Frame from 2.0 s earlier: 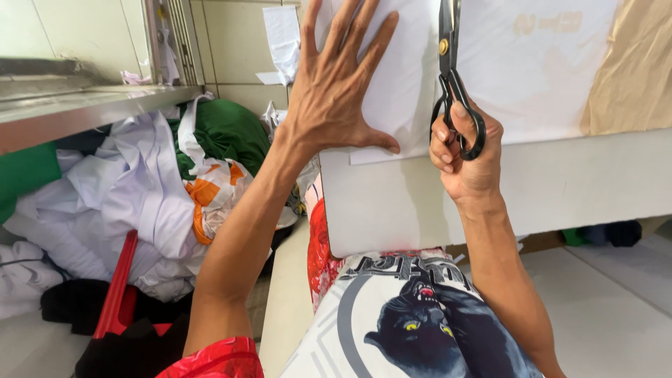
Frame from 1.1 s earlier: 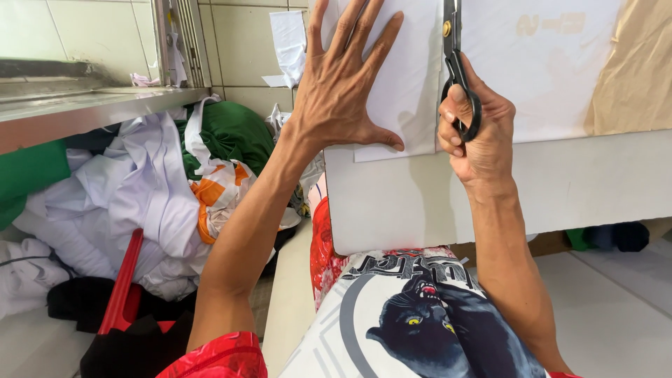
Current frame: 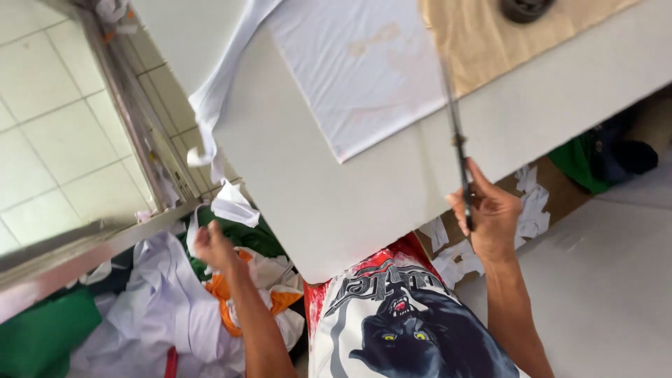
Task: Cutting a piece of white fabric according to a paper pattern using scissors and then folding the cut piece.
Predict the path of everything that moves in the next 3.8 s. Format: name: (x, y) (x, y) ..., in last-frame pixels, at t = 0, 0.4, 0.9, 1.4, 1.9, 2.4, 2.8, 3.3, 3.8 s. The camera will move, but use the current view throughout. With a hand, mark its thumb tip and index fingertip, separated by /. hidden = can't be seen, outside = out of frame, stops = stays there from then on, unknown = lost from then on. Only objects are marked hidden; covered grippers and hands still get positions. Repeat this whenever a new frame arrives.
black tailor scissors: (459, 144) (553, 174) (571, 187) (659, 144) outside outside outside outside outside
white fabric offcut strip: (218, 89) (219, 163) hidden hidden hidden hidden hidden hidden hidden
black metal ball bearing: (525, 5) (525, 5) (525, 5) (525, 5) (525, 5) (525, 5) (525, 5) (525, 5) outside
left hand: (215, 219)/(201, 222) (199, 172)/(196, 165) (395, 139)/(385, 129) (670, 168)/(648, 146) outside (553, 165)/(551, 163) (544, 145)/(543, 146) (507, 113)/(507, 116) (495, 109)/(482, 124)
right hand: (446, 199)/(470, 162) (521, 204)/(549, 187) (536, 216)/(559, 205) (612, 179)/(644, 165) (666, 157)/outside (646, 107)/outside (654, 53)/outside (599, 8)/outside (510, 36)/outside

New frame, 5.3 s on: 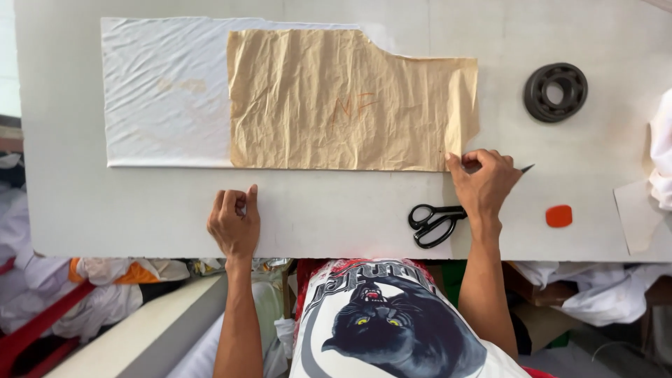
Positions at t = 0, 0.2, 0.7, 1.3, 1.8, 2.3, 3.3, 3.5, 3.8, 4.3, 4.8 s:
white printed fabric panel: (184, 92) (184, 92) (184, 92) (184, 92) (184, 92) (302, 110) (297, 131) (294, 129) (289, 144) (290, 139) (288, 137)
brown paper pattern: (352, 105) (352, 108) (420, 72) (594, 51) (500, 47) stops
left hand: (254, 187)/(246, 203) (254, 188)/(246, 206) (251, 191)/(244, 206) (249, 195)/(244, 212) (130, 185)/(131, 194) (117, 160)/(108, 171) (75, 134)/(64, 151) (106, 153)/(93, 170) (98, 173)/(91, 177) (73, 112)/(59, 126) (263, 168)/(257, 114)
right hand: (450, 154)/(462, 164) (457, 154)/(463, 164) (589, 27)/(586, 39) (642, 112)/(631, 120) (501, 146)/(511, 139) (442, 174)/(444, 170) (447, 164)/(451, 143) (444, 172)/(450, 155) (458, 169)/(463, 162) (456, 127)/(464, 112) (288, 164)/(303, 111)

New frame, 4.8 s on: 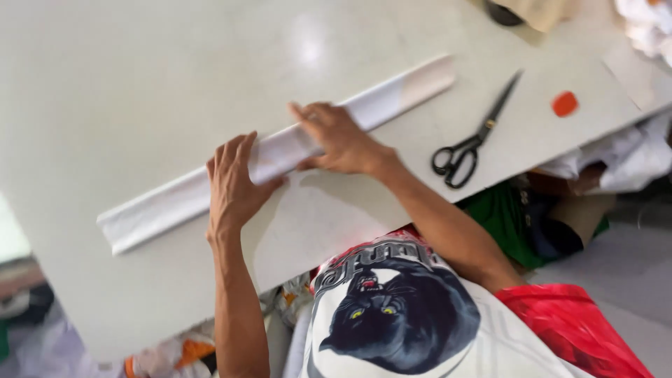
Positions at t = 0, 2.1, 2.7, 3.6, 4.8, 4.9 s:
white printed fabric panel: (286, 150) outside outside stops
left hand: (280, 185)/(253, 138) outside (401, 41)/(398, 51) (417, 36)/(406, 56) (429, 32)/(418, 58) (431, 35)/(419, 56)

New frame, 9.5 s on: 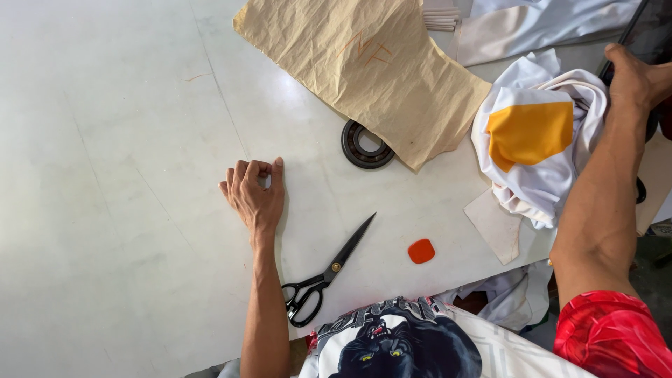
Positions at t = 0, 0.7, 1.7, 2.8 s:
black smartphone: (648, 29) (643, 31) (641, 32) (620, 29)
right hand: (612, 40)/(654, 48) (607, 41)/(646, 52) (605, 39)/(645, 48) (581, 47)/(653, 34)

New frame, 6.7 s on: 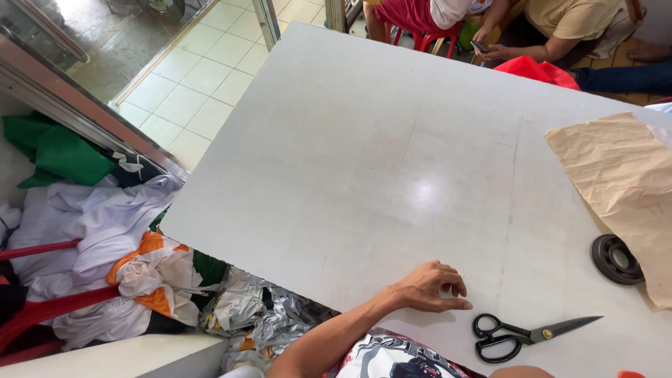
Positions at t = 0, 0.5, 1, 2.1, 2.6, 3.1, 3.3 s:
black tailor scissors: (539, 335) (539, 335) (539, 335) (580, 342) (601, 354) stops
brown paper pattern: (625, 189) (625, 189) (625, 189) (625, 189) (625, 189) (639, 205) (665, 208)
left hand: (469, 309)/(461, 299) (468, 306)/(459, 299) (469, 305)/(459, 302) (472, 301)/(467, 299) (482, 291)/(474, 292) (474, 282)/(468, 285) (476, 285)/(468, 286)

